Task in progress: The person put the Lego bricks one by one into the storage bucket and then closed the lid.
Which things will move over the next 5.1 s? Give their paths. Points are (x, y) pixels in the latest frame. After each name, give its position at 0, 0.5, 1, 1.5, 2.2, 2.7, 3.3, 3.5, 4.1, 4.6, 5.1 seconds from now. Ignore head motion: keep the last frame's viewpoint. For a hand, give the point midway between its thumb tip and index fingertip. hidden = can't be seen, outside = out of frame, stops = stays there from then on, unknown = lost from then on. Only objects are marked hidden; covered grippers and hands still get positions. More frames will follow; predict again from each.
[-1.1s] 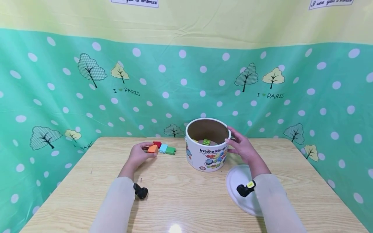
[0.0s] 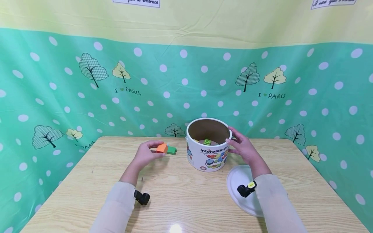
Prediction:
orange Lego brick: (162, 148) (167, 145) (174, 138) (186, 132) (197, 129) (206, 131) (202, 142) stops
left hand: (161, 149) (166, 146) (173, 140) (186, 133) (198, 130) (203, 125) (195, 126) (189, 127) (174, 136) (164, 141) (157, 146)

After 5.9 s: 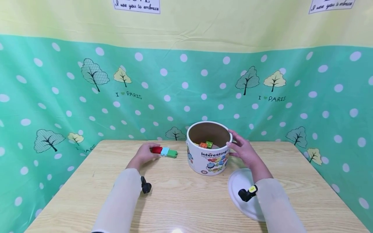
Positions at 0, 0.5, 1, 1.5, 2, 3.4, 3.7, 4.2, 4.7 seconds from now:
red Lego brick: (156, 150) (154, 156) (153, 159) (155, 158) (159, 155) (182, 142) (188, 138) (198, 137) (207, 147)
left hand: (157, 152) (154, 158) (154, 160) (155, 159) (160, 157) (185, 143) (191, 140) (200, 139) (205, 133)

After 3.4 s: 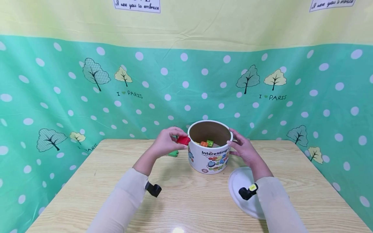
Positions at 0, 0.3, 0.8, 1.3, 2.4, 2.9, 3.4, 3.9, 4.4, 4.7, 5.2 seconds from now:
red Lego brick: (183, 140) (189, 137) (198, 136) (208, 145) hidden hidden hidden hidden hidden hidden hidden
left hand: (186, 142) (191, 139) (201, 138) (206, 132) (182, 134) (174, 140) (169, 145) (166, 150) (165, 153) (164, 158) (163, 159)

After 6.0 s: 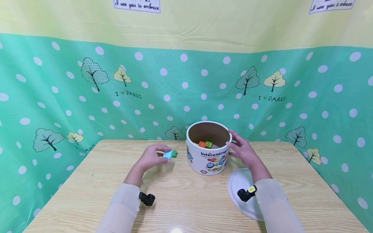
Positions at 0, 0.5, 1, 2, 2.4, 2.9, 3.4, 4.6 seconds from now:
light blue Lego brick: (168, 155) (175, 151) (180, 144) (196, 133) (202, 139) (209, 146) stops
left hand: (168, 156) (175, 153) (181, 145) (198, 135) (202, 132) (185, 133) (172, 142) (174, 159)

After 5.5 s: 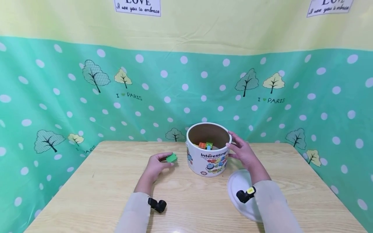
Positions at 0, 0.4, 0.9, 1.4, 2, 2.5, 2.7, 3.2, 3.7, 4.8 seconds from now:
green Lego brick: (171, 158) (171, 157) (172, 157) (172, 158) (173, 159) (176, 156) (177, 153) (180, 148) (186, 141) (204, 133)
left hand: (170, 160) (170, 159) (170, 159) (170, 159) (171, 161) (174, 157) (175, 154) (178, 148) (185, 141) (203, 134)

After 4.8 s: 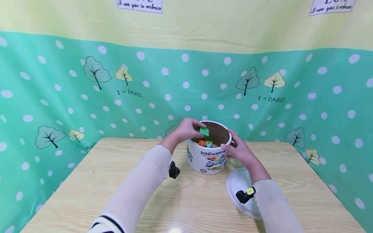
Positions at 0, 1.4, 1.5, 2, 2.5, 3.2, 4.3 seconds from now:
left hand: (203, 132) (190, 138) (189, 140) (189, 154) (199, 166) (220, 181) (227, 187)
right hand: (224, 136) (235, 147) (237, 149) (252, 155) (262, 161) (275, 177) (273, 187)

